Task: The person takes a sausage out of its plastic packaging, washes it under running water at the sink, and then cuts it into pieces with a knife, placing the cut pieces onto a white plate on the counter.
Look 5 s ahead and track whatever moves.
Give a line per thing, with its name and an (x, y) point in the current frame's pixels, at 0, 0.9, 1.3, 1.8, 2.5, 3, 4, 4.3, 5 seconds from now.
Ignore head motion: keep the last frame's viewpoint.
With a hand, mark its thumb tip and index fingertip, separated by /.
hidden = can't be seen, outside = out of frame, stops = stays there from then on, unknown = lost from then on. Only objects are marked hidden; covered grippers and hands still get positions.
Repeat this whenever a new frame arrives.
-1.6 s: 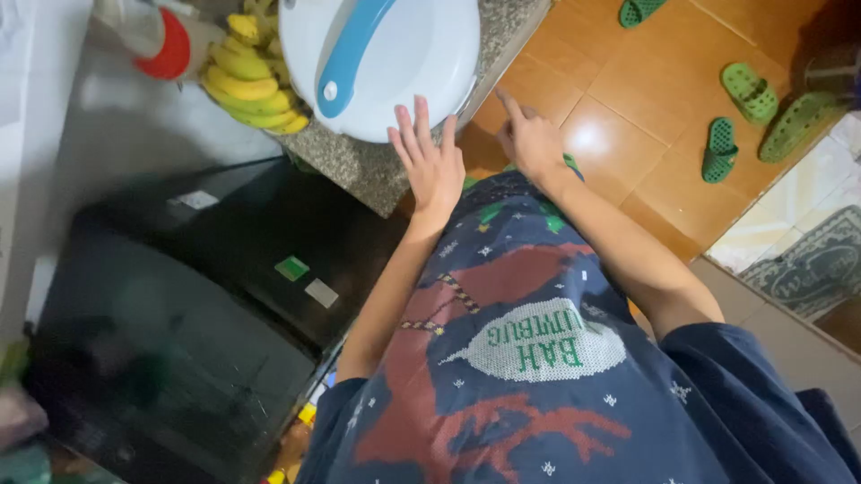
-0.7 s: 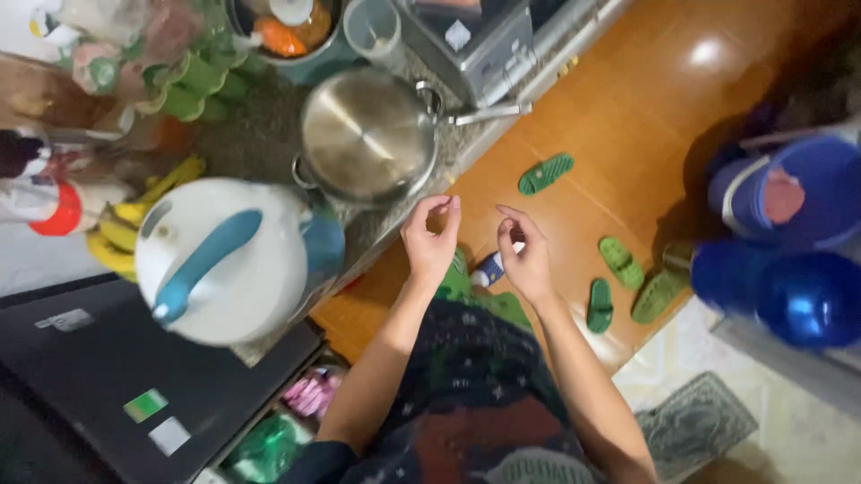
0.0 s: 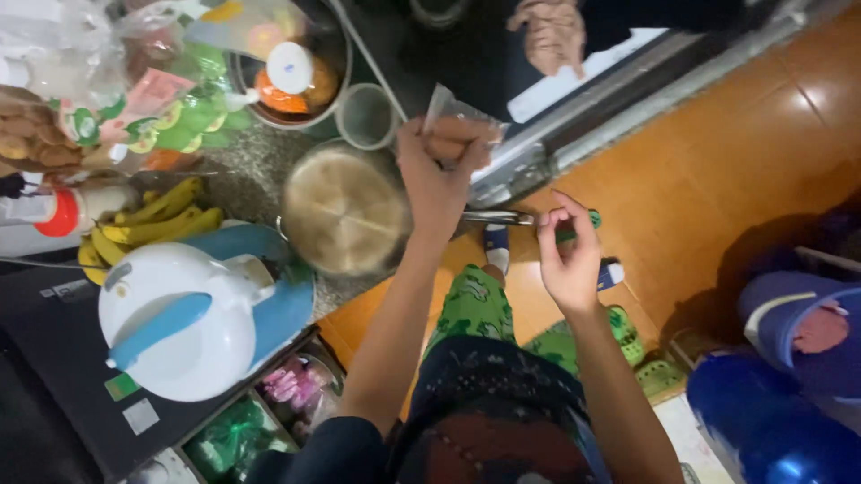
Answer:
clear plastic zip bag: (461, 128) (784, 321) (738, 271) (750, 249) outside outside (819, 477) (819, 452) (774, 425)
orange sausage: (461, 129) (791, 335) (737, 285) (740, 271) outside outside hidden hidden hidden
orange sausage: (451, 148) (763, 324) (699, 271) (703, 259) outside outside hidden hidden hidden
left hand: (486, 148)/(423, 125) (753, 325)/(770, 291) (720, 305)/(716, 273) (718, 289)/(703, 275) outside outside (798, 471)/(800, 452) (793, 451)/(801, 431) (762, 418)/(771, 415)
right hand: (546, 222)/(557, 197) (814, 332)/(804, 311) (765, 301)/(770, 284) (768, 256)/(750, 263) outside outside outside (833, 474)/(835, 460) outside/(818, 457)

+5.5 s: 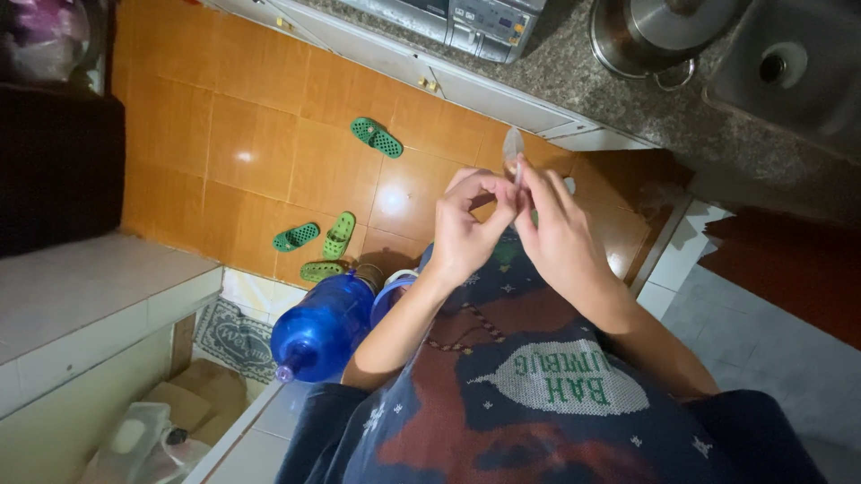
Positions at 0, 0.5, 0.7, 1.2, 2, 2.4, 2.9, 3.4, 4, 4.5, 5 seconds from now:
clear plastic zip bag: (513, 164) (520, 197) (514, 191) (516, 188) (509, 212) (515, 200) (554, 141) (605, 18) outside outside outside
orange sausage: hidden hidden hidden hidden (537, 184) (555, 180) (623, 127) (657, 43) outside outside outside
orange sausage: hidden hidden hidden hidden (499, 236) (519, 223) (541, 170) (591, 30) outside outside outside
left hand: (515, 197)/(512, 191) (518, 210)/(514, 215) (524, 218)/(511, 213) (519, 211)/(511, 208) (474, 228)/(475, 214) (505, 234)/(506, 194) (524, 156)/(526, 156) (581, 63)/(570, 35) (599, 15)/(602, 11) outside outside
right hand: (518, 199)/(522, 159) (521, 221)/(527, 156) (516, 227)/(515, 166) (538, 195)/(543, 163) (586, 186)/(577, 173) (564, 188)/(585, 149) (655, 130)/(650, 113) (684, 60)/(661, 61) outside outside outside

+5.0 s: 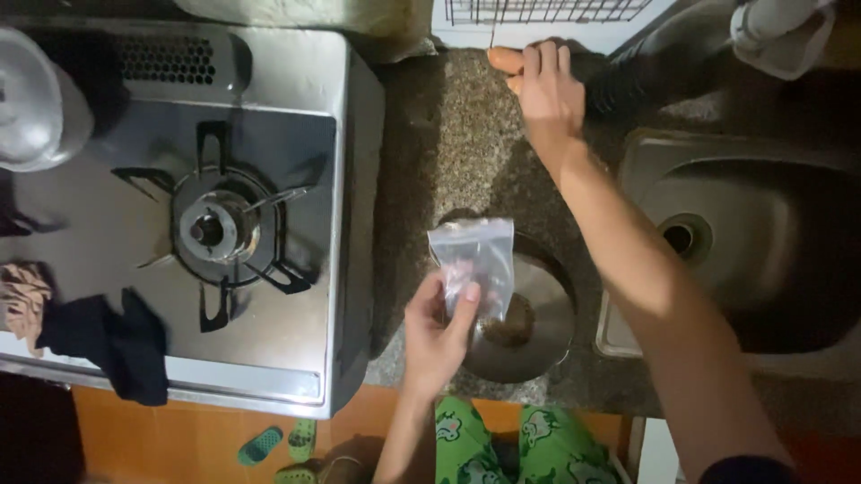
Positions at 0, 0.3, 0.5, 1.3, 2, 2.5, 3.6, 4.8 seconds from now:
clear plastic zip bag: (474, 263) (475, 268) (479, 232) (308, 246) (308, 246) (308, 246) (308, 246) (492, 157)
orange sausage: (517, 85) (515, 136) (557, 171) (623, 156) (529, 157) (515, 188) (525, 183) (492, 249)
orange sausage: (511, 60) (497, 114) (530, 146) (620, 140) (532, 212) (530, 207) (544, 182) (439, 273)
left hand: (481, 293)/(475, 275) (478, 286)/(465, 266) (479, 268)/(456, 233) (528, 205)/(531, 194) (499, 173)/(511, 144) (497, 169)/(525, 174) (548, 193)/(542, 186) (437, 250)/(482, 267)
right hand: (513, 80)/(528, 52) (496, 125)/(514, 110) (519, 165)/(546, 137) (598, 147)/(636, 115) (523, 159)/(509, 148) (541, 167)/(546, 160) (555, 181)/(530, 180) (514, 153)/(532, 119)

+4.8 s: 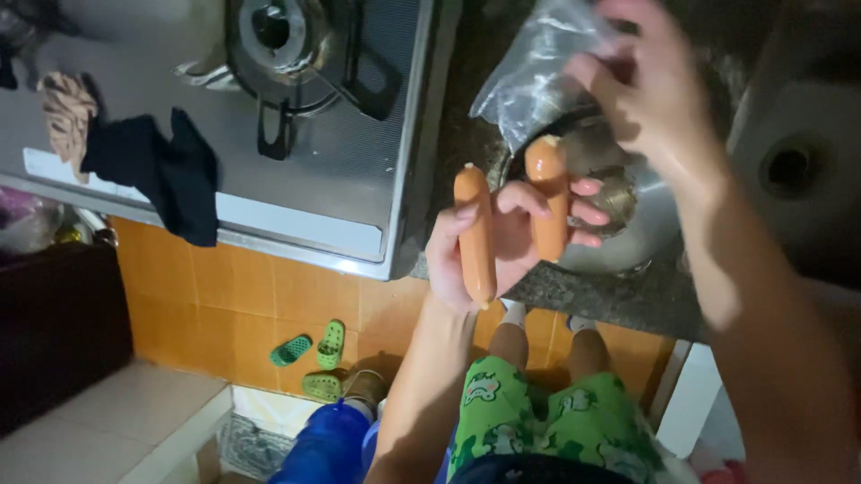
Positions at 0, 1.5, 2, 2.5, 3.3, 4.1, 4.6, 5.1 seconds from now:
clear plastic zip bag: (545, 67) (737, 363) (779, 374) (779, 378) (748, 474) outside outside outside
orange sausage: (548, 198) (698, 344) (700, 329) (666, 338) (585, 400) (608, 428) outside outside
orange sausage: (475, 235) (684, 333) (682, 332) (656, 329) (578, 382) (593, 423) outside outside
left hand: (467, 204)/(532, 225) (697, 346)/(704, 328) (705, 333)/(701, 321) (684, 347)/(672, 341) (592, 415)/(589, 399) (613, 446)/(639, 403) outside outside
right hand: (578, 63)/(605, 10) (695, 366)/(705, 363) (729, 379)/(734, 369) (727, 375)/(729, 368) (693, 472)/(687, 458) outside outside (625, 467)/(631, 417)

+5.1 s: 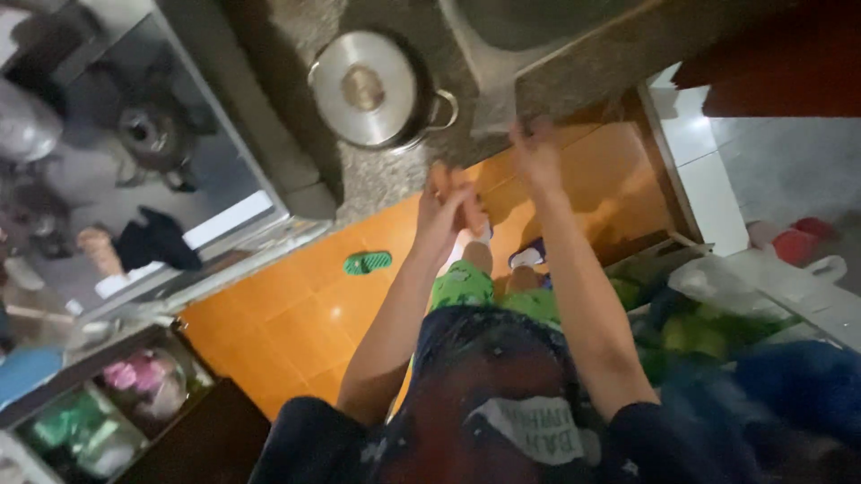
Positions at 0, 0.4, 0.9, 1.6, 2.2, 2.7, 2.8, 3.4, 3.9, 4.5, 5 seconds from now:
clear plastic zip bag: (495, 108) (686, 98) stops
orange sausage: (465, 202) (443, 206) (454, 193) (375, 226) (255, 250) (187, 258) (207, 251) (185, 237) (175, 232) (209, 231) (326, 118)
orange sausage: (443, 191) (417, 203) (412, 202) (356, 210) (241, 257) (174, 266) (193, 257) (174, 232) (164, 225) (238, 167) (317, 104)
steel frying pan with long handle: hidden outside outside outside outside outside outside (72, 122) (20, 123) outside outside
left hand: (467, 193)/(444, 169) (431, 204)/(436, 174) (428, 206)/(429, 181) (382, 209)/(385, 199) (264, 245)/(268, 230) (184, 252)/(187, 240) (208, 245)/(216, 237) (190, 236)/(190, 221) (181, 231)/(183, 227) (220, 237)/(221, 213) (335, 127)/(330, 94)
right hand: (519, 125)/(523, 120) (446, 240)/(454, 202) (448, 212)/(446, 204) (397, 210)/(402, 206) (307, 199)/(333, 212) (241, 209)/(236, 189) (244, 195)/(233, 171) (278, 163)/(292, 149) (249, 170)/(263, 163) (262, 195)/(260, 220) (387, 131)/(391, 152)

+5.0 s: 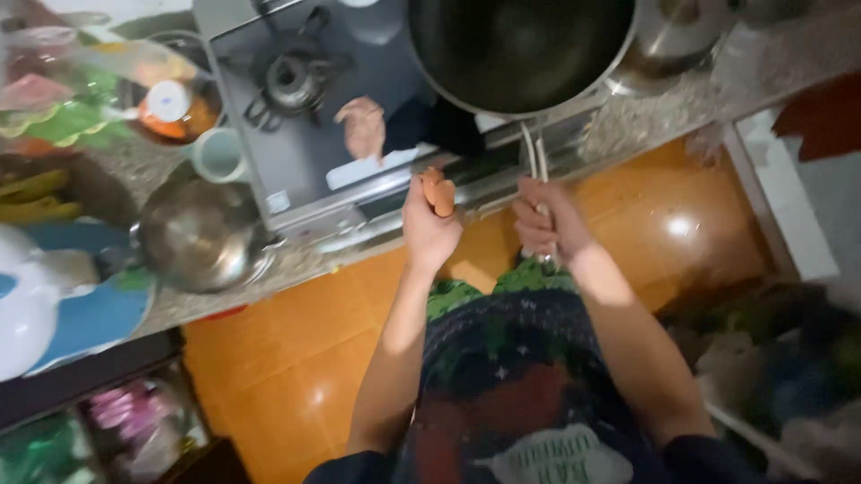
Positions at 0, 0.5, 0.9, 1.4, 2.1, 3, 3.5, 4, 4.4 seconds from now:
orange sausage: (443, 196) (457, 156) (487, 189) (491, 258) (636, 323) (765, 316) (787, 248) (823, 170) (853, 126)
orange sausage: (430, 186) (441, 145) (471, 172) (469, 251) (616, 308) (756, 297) (761, 248) (807, 197) (848, 163)
steel frying pan with long handle: (522, 30) outside outside outside stops
black cloth: (437, 128) (394, 121) (414, 111) stops
left hand: (453, 203)/(443, 171) (455, 166)/(434, 143) (500, 198)/(479, 176) (513, 253)/(502, 245) (668, 343)/(649, 305) (802, 321)/(767, 276) (801, 239)/(787, 223) (825, 179)/(814, 152) outside/(844, 99)
right hand: (528, 187)/(540, 208) (539, 139)/(552, 160) (551, 118)/(539, 144) (637, 166)/(630, 167) (713, 298)/(677, 292) (784, 298)/(762, 283) (811, 208)/(783, 213) outside/(837, 128) outside

